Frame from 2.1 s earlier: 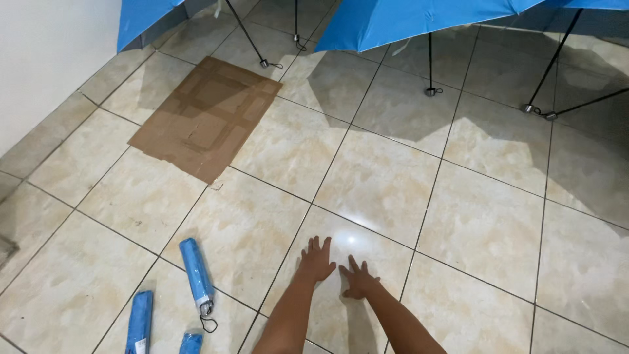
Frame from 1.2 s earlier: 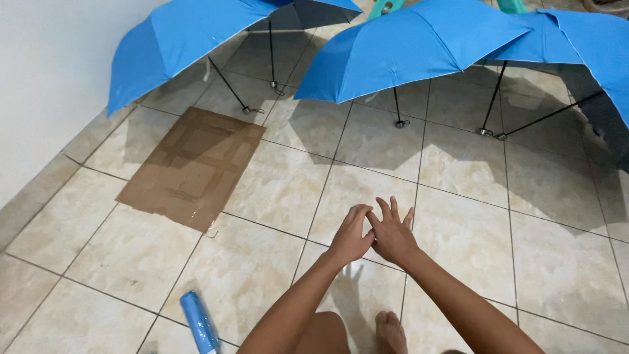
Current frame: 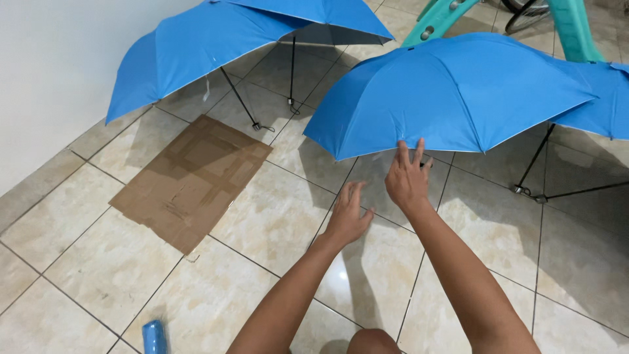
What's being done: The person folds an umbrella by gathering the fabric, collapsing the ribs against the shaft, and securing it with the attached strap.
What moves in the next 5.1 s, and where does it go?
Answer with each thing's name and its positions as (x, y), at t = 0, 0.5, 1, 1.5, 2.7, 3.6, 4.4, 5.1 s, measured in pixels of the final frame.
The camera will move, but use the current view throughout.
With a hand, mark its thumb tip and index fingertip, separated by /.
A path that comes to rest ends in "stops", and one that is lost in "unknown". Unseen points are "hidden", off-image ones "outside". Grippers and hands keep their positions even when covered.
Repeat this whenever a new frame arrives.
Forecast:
blue umbrella with silver lining: (437, 95) (375, 176) (156, 323) (186, 330) (269, 289) (248, 278) (247, 346) (229, 241)
left hand: (373, 215)/(366, 189) (342, 234)/(347, 216) (239, 306)/(247, 298) (235, 320)/(239, 313) outside outside/(204, 353) outside outside/(202, 337)
right hand: (398, 177)/(403, 155) (357, 253)/(371, 221) (293, 350)/(299, 319) (285, 341)/(294, 316) outside (251, 347)/(254, 327) (304, 338)/(311, 304) outside/(270, 341)

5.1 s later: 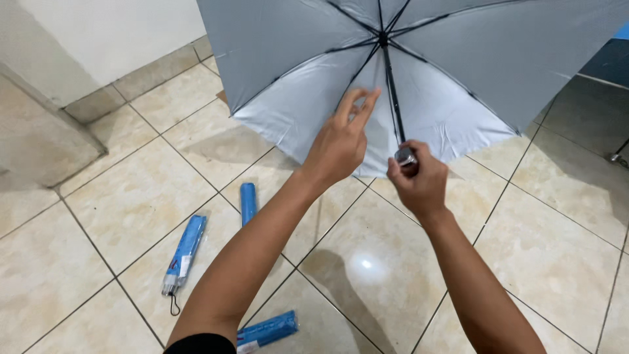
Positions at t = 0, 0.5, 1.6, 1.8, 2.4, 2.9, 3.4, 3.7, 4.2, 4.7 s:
blue umbrella with silver lining: (388, 59) (337, 227) (343, 225) (345, 222) (340, 214) (331, 204) (345, 209) (347, 211) (349, 209) (351, 207)
left hand: (358, 135)/(379, 98) (333, 234)/(340, 212) (358, 201)/(365, 191) (359, 203)/(366, 191) (346, 176)/(350, 180) (350, 174)/(348, 179) (343, 210)/(338, 202) (318, 239)/(319, 229) (333, 226)/(325, 228) (336, 228)/(339, 222)
right hand: (391, 166)/(402, 155) (356, 148)/(371, 151) (334, 225)/(339, 216) (331, 220)/(338, 214) (331, 197)/(341, 208) (327, 192)/(345, 193) (345, 198)/(350, 192) (355, 199)/(361, 194) (334, 213)/(343, 206) (337, 208)/(345, 204)

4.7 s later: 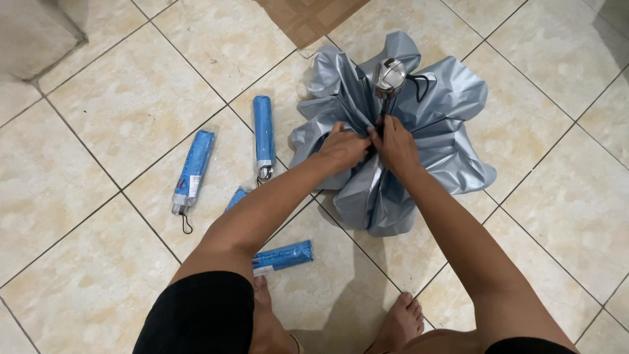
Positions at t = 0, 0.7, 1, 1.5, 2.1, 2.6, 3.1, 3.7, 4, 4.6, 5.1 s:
blue umbrella with silver lining: (388, 133) (408, 127) (406, 128) (399, 132) (384, 131) (390, 133) (386, 132) (389, 131) (386, 131) (386, 136) (387, 138)
left hand: (368, 156)/(371, 150) (353, 148)/(347, 146) (361, 134)/(345, 147) (356, 153)/(359, 125) (361, 174)/(383, 132) (366, 164)/(384, 143) (360, 141)/(377, 124) (347, 149)/(342, 143) (356, 140)/(345, 153) (364, 149)/(358, 137) (377, 183)/(381, 169)
right hand: (372, 133)/(383, 129) (426, 117)/(428, 120) (425, 119)/(429, 122) (406, 123)/(410, 125) (381, 127)/(387, 125) (401, 118)/(406, 119) (389, 127)/(395, 128) (400, 122)/(406, 123) (396, 126)/(402, 126) (393, 128)/(400, 128) (376, 132)/(385, 127)

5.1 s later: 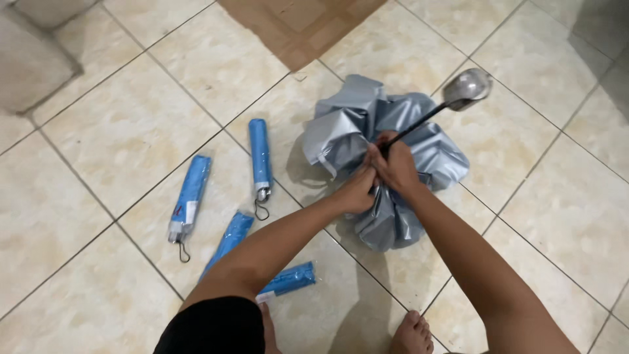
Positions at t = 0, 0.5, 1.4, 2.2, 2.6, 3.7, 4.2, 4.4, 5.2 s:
blue umbrella with silver lining: (383, 155) (385, 157) (398, 161) (389, 158) (394, 157) (395, 162) (402, 173) (404, 172) (388, 171)
left hand: (375, 200)/(379, 186) (370, 212)/(380, 197) (344, 172)/(339, 167) (363, 190)/(382, 160) (373, 211)/(384, 173) (351, 185)/(355, 176) (358, 201)/(330, 197) (359, 168)/(343, 180) (364, 194)/(378, 163)
right hand: (372, 150)/(380, 145) (383, 145)/(391, 151) (411, 152)/(417, 155) (382, 164)/(391, 159) (384, 158)/(390, 158) (385, 180)/(393, 177) (400, 173)/(407, 174) (397, 176)/(405, 176) (375, 175)/(381, 167)

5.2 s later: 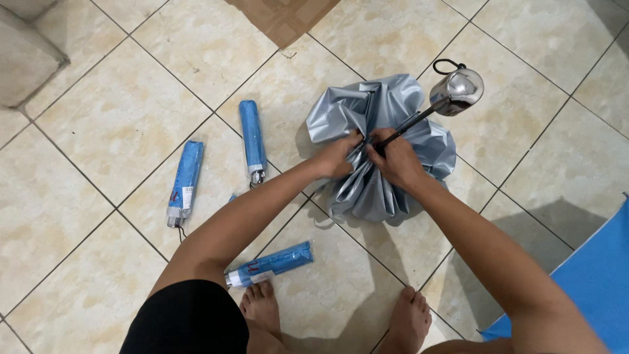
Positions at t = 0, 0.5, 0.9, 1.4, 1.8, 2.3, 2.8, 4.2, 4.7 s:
blue umbrella with silver lining: (381, 148) (392, 148) (390, 148) (378, 148) (384, 146) (381, 150) (379, 156) (387, 158) (381, 160)
left hand: (357, 172)/(371, 140) (344, 167)/(364, 147) (359, 193)/(363, 196) (348, 159)/(364, 144) (352, 171)/(332, 167) (354, 181)/(367, 145) (365, 201)/(376, 163) (332, 157)/(335, 153) (339, 157)/(341, 138)
right hand: (368, 152)/(374, 143) (384, 140)/(391, 141) (384, 142)/(389, 140) (371, 159)/(379, 159) (381, 152)/(387, 153) (372, 157)/(378, 156) (366, 153)/(382, 150) (384, 162)/(391, 160) (372, 168)/(377, 164)

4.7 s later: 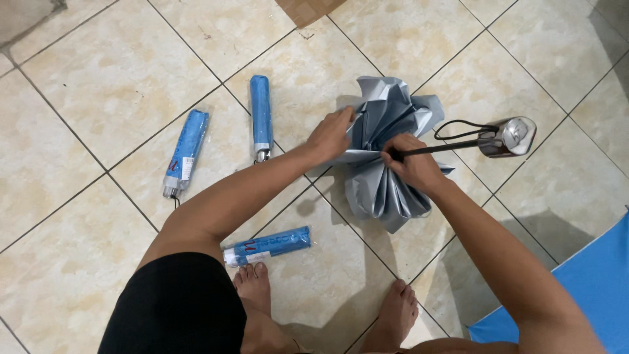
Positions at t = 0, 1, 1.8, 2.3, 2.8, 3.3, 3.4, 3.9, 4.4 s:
blue umbrella with silver lining: (391, 152) (383, 154) (374, 156) (383, 161) (382, 166) (383, 170) (382, 171) (387, 162) (397, 159)
left hand: (348, 144)/(352, 126) (382, 163)/(371, 157) (358, 130)/(340, 145) (347, 165)/(370, 140) (363, 198)/(381, 168) (357, 160)/(373, 155) (352, 150)/(358, 143) (356, 158)/(341, 151) (338, 146)/(341, 145)
right hand: (382, 159)/(386, 156) (384, 150)/(393, 152) (377, 155)/(387, 155) (387, 149)/(394, 143) (385, 149)/(393, 149) (377, 163)/(386, 159) (377, 164)/(386, 160) (390, 150)/(399, 149) (399, 144)/(405, 141)

